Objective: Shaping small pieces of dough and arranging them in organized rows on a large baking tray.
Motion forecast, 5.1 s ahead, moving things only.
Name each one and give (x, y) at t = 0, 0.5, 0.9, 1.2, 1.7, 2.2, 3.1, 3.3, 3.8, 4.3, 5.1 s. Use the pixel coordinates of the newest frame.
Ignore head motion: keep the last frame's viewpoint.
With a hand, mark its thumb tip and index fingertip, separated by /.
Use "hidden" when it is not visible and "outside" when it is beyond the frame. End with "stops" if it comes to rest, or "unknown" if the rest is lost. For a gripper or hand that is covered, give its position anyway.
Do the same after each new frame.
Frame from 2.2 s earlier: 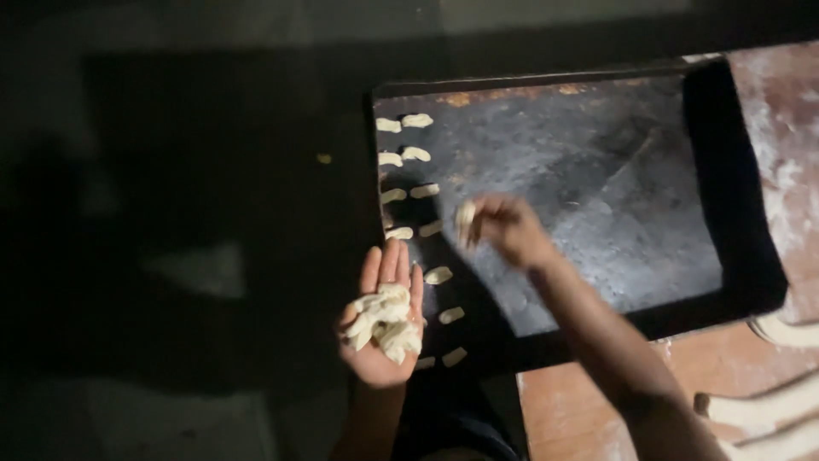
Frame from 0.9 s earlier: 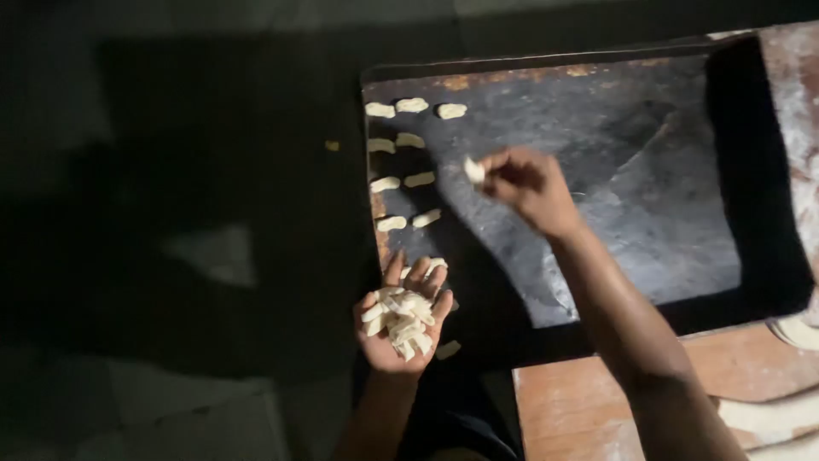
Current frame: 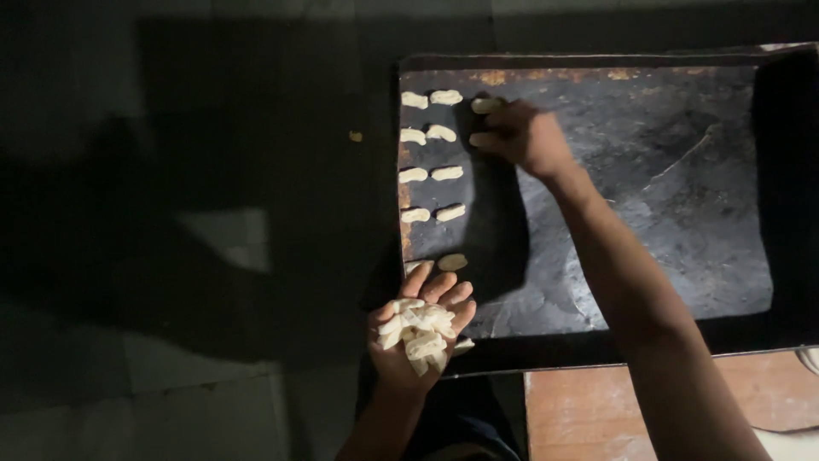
handful of dough pieces: (418, 332) (414, 332) (424, 318) (420, 328) (430, 330) (414, 339) (400, 336) (400, 334) (413, 326) (409, 328) (415, 314)
small dough piece: (486, 105) (498, 91) (480, 103) stops
small dough piece: hidden hidden hidden (495, 306) (492, 232) (475, 170) stops
small dough piece: hidden hidden hidden hidden (512, 246) (511, 241) (497, 238) (488, 214) stops
left hand: (385, 306)/(428, 263) (383, 305)/(425, 263) (393, 297)/(432, 249) (399, 303)/(434, 256) (408, 303)/(446, 258) (388, 310)/(426, 263) (373, 310)/(409, 264) (373, 309)/(410, 263) (385, 307)/(417, 257) (383, 302)/(418, 261) (389, 292)/(416, 246)
right hand: (487, 143)/(488, 116) (504, 118)/(502, 92) (454, 319)/(452, 284) (479, 298)/(470, 283) (503, 226)/(498, 220) (482, 172)/(481, 156) (493, 227)/(501, 204) (484, 229)/(484, 215) (455, 326)/(451, 296) (492, 249)/(485, 233) (460, 322)/(456, 290)

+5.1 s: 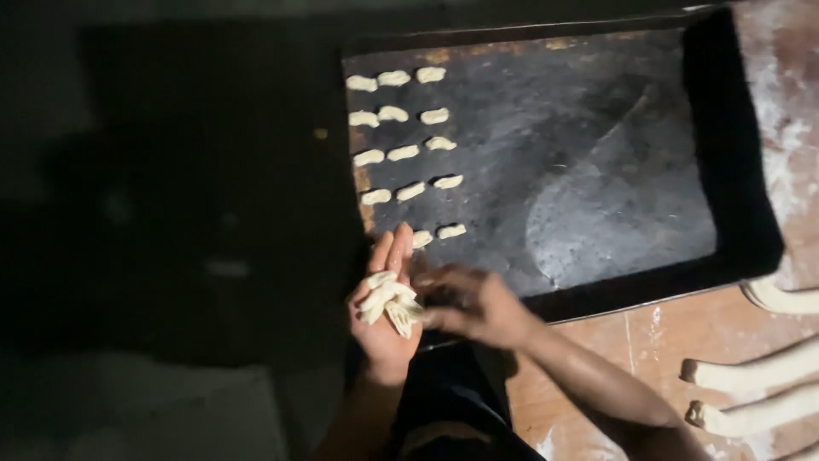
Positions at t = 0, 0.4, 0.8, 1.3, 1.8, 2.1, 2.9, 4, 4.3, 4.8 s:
handful of dough pieces: (389, 302) (390, 297) (418, 304) (387, 291) (411, 306) (405, 333) (393, 343) (453, 350) (451, 363) (412, 335)
small dough piece: hidden (434, 312) (454, 287) (448, 277) (432, 292) (421, 302) stops
small dough piece: hidden hidden hidden hidden (436, 281) (456, 301) hidden hidden hidden hidden
small dough piece: hidden hidden hidden hidden hidden hidden hidden (464, 347) (483, 356) (479, 300)
left hand: (361, 283)/(385, 236) (362, 276)/(391, 238) (428, 291)/(432, 270) (396, 288)/(391, 264) (430, 299)/(427, 273) (405, 307)/(422, 286) (379, 319)/(406, 300) (452, 361)/(458, 328) (455, 371)/(465, 346) (417, 342)/(421, 314)
right hand: (434, 306)/(428, 276) (448, 318)/(436, 301) (466, 302)/(456, 290) (464, 291)/(453, 276) (454, 296)/(448, 271) (463, 305)/(455, 288) (413, 351)/(412, 325) (488, 350)/(481, 338) (508, 357)/(496, 342) (499, 318)/(489, 304)

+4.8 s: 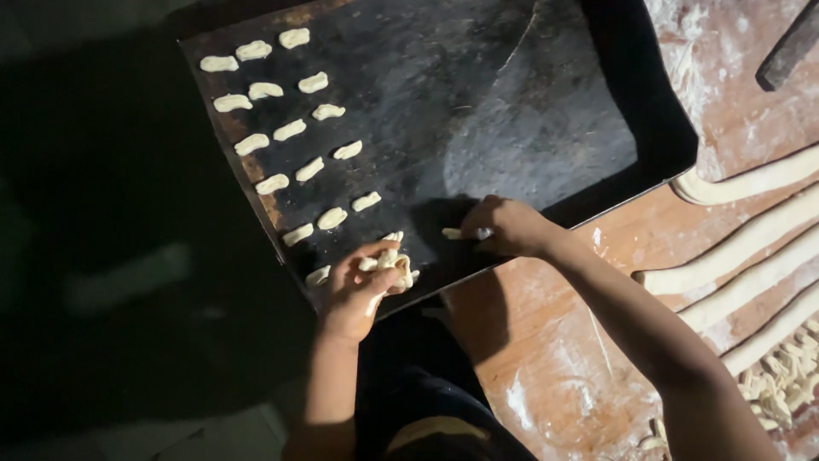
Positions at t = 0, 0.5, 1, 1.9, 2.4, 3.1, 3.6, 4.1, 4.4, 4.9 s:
handful of dough pieces: (389, 270) (395, 272) (400, 262) (381, 259) (379, 260) (397, 255) hidden hidden hidden hidden
small dough piece: (458, 233) hidden hidden (440, 259) stops
small dough piece: hidden hidden hidden (462, 237) (481, 233) hidden hidden (479, 242) stops
small dough piece: hidden hidden hidden hidden hidden (402, 241) (416, 218) (424, 217) stops
small dough piece: hidden hidden hidden hidden hidden hidden (365, 250) (442, 218) stops
small dough piece: hidden hidden hidden hidden hidden (400, 297) (384, 292) (430, 282) (427, 274) (408, 276)
left hand: (394, 275)/(397, 249) (395, 274)/(398, 249) (403, 265)/(404, 246) (388, 256)/(389, 246) (389, 258)/(389, 247) (391, 253)/(399, 233) (361, 248)/(379, 224) (412, 225)/(433, 208) (411, 224)/(430, 211) (398, 228)/(419, 216)
right hand: (479, 248)/(468, 235) (460, 248)/(457, 240) (435, 282)/(421, 244) (458, 245)/(451, 233) (490, 234)/(486, 226) (427, 258)/(421, 236) (428, 227)/(420, 213) (455, 223)/(450, 206) (459, 210)/(456, 191) (458, 224)/(446, 210)

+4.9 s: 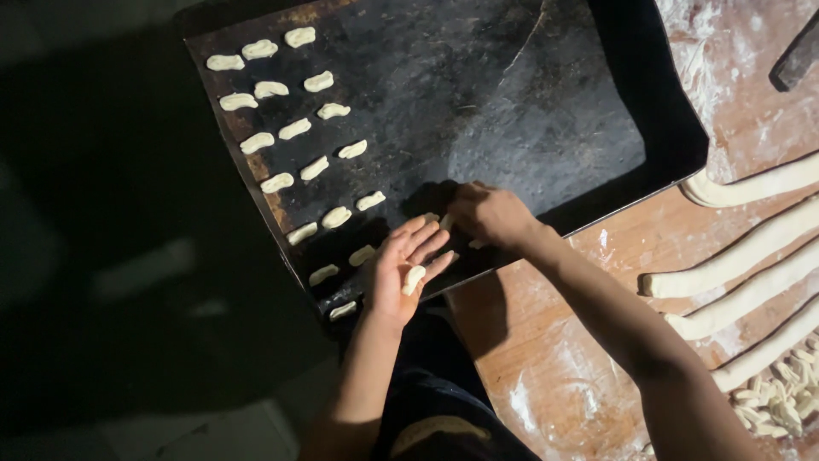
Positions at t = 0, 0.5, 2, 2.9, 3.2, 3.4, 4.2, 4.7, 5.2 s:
small dough piece: (448, 222) (456, 215) (481, 247) stops
small dough piece: (413, 279) (397, 261) (450, 189) (437, 181) (433, 184) (429, 187) hidden hidden hidden
left hand: (402, 231)/(423, 219) (387, 215)/(408, 209) (342, 238)/(342, 204) (350, 243)/(348, 214) (351, 243)/(349, 214) (354, 247)/(352, 217) (520, 340)/(521, 333) outside outside
right hand: (463, 226)/(451, 212) (464, 220)/(457, 200) (444, 194)/(434, 175) (442, 194)/(431, 179) (442, 195)/(428, 183) (442, 199)/(425, 183) outside outside outside

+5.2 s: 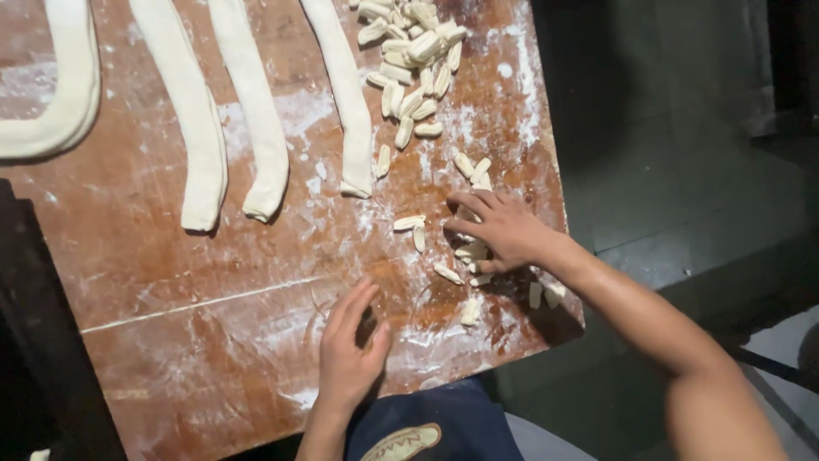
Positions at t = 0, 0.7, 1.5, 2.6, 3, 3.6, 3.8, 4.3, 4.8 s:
handful of dough pieces: (471, 243) (437, 266) outside outside outside outside outside outside outside
left hand: (383, 324)/(370, 287) (335, 332)/(340, 293) outside outside outside outside outside outside outside
right hand: (481, 263)/(445, 222) (412, 302)/(394, 273) outside outside outside outside outside outside outside

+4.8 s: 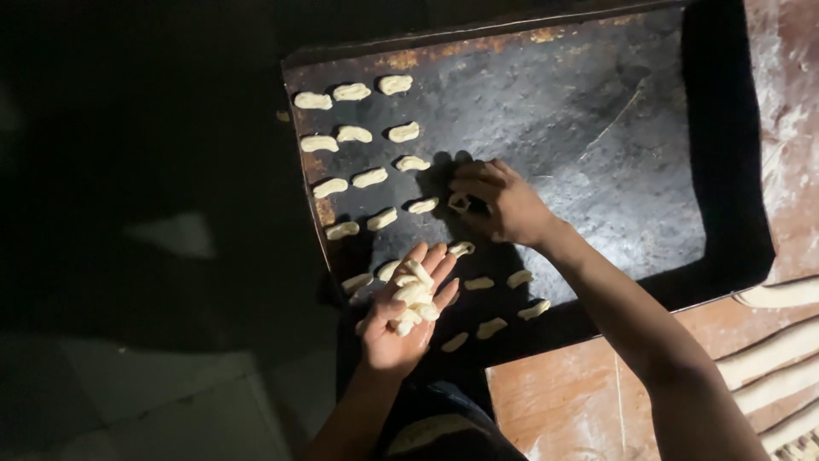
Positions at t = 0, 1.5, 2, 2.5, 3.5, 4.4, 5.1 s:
handful of dough pieces: (413, 296) (422, 295) (433, 297) (430, 305) (431, 305) (421, 290) (431, 308)
small dough piece: hidden hidden (437, 271) (436, 273) (430, 275) (447, 161) (447, 161)
left hand: (400, 303)/(427, 247) (404, 292)/(433, 241) (415, 302)/(445, 264) (409, 310)/(443, 256) (420, 319)/(457, 270) (403, 296)/(434, 242) (404, 279)/(461, 249)
right hand: (466, 213)/(456, 192) (494, 221)/(484, 199) (448, 288)/(429, 266) (453, 292)/(428, 269) (455, 288)/(437, 268) (450, 252)/(434, 228) (476, 167)/(469, 155)

